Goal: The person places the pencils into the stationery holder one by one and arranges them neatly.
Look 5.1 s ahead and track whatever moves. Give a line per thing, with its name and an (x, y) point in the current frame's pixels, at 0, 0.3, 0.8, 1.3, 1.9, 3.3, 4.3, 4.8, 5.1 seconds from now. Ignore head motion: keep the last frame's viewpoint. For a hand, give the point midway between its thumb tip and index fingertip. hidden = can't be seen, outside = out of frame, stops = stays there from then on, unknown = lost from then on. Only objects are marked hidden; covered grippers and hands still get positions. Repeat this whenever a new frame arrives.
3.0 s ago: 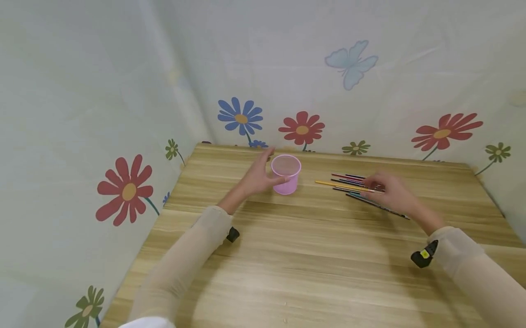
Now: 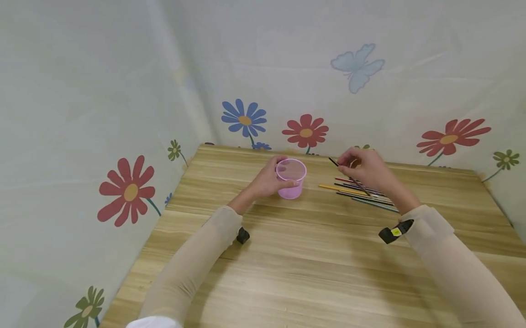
black pencil: (350, 178) (331, 161) (310, 141) (301, 155) (294, 166) stops
right hand: (332, 167) (319, 150) (306, 129) (297, 141) (290, 153) (308, 158) (354, 197) (348, 200) (346, 204)

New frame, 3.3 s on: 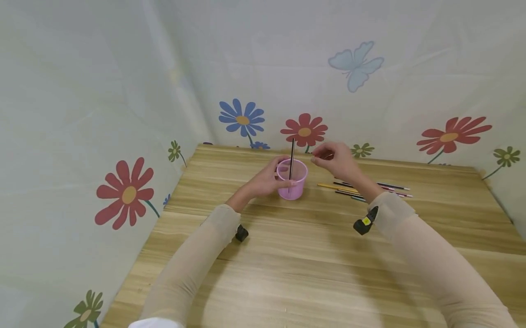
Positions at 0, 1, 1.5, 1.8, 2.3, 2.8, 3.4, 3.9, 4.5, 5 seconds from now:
teal pencil: hidden (379, 206) (377, 208) (380, 210) (379, 211) (380, 211) (367, 197) (342, 175) (314, 149) (308, 145)
right hand: (307, 158) (353, 196) (347, 200) (345, 203) (344, 204) (345, 204) (339, 178) (324, 157) (307, 127) (308, 123)

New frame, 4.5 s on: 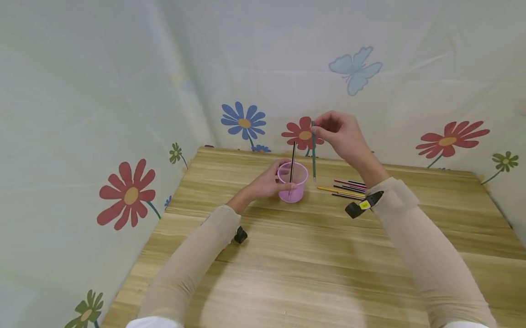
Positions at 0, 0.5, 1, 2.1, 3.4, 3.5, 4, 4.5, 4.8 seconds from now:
teal pencil: (314, 151) (308, 147) (302, 162) (294, 168) stops
right hand: (307, 129) (308, 126) (301, 141) (293, 150) (329, 185) (331, 189) (333, 195) (331, 199) (331, 200)

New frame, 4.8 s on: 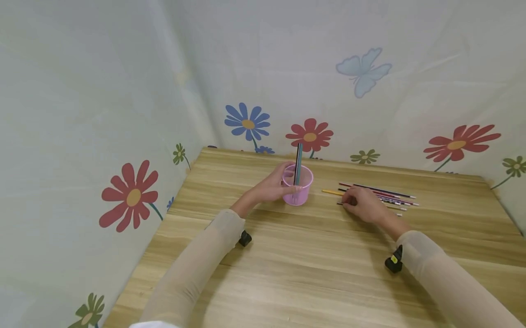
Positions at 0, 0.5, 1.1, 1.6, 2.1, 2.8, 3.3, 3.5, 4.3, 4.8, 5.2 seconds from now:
black pencil: (370, 210) (370, 210) (370, 208) (368, 200) (350, 180) (325, 148) (313, 153) (310, 160) (304, 168) stops
right hand: (336, 203) (336, 204) (337, 200) (338, 182) (333, 160) (322, 124) (311, 132) (308, 138) (303, 148) (300, 152) (299, 154)

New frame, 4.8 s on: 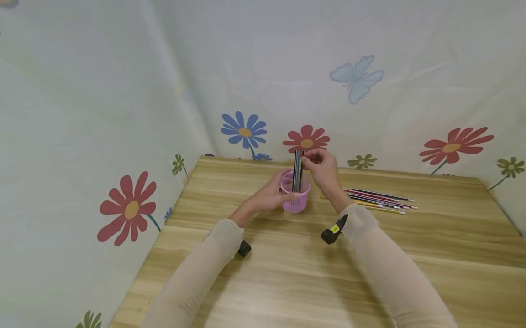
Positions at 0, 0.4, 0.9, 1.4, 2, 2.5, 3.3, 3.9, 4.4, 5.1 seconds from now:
right hand: (297, 157) (297, 159) (310, 166) (339, 192) (345, 202) (342, 204) (340, 207) (341, 208) (340, 209) (338, 184)

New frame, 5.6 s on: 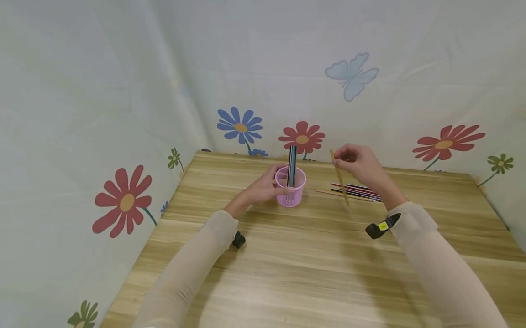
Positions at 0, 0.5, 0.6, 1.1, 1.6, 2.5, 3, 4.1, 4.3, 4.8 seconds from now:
yellow pencil: (340, 179) (319, 160) (315, 156) (305, 147) (301, 160) (297, 168) (293, 168) (284, 170) stops
right hand: (326, 160) (312, 141) (308, 137) (302, 130) (297, 145) (294, 153) (292, 158) (305, 158) (313, 165) (321, 187)

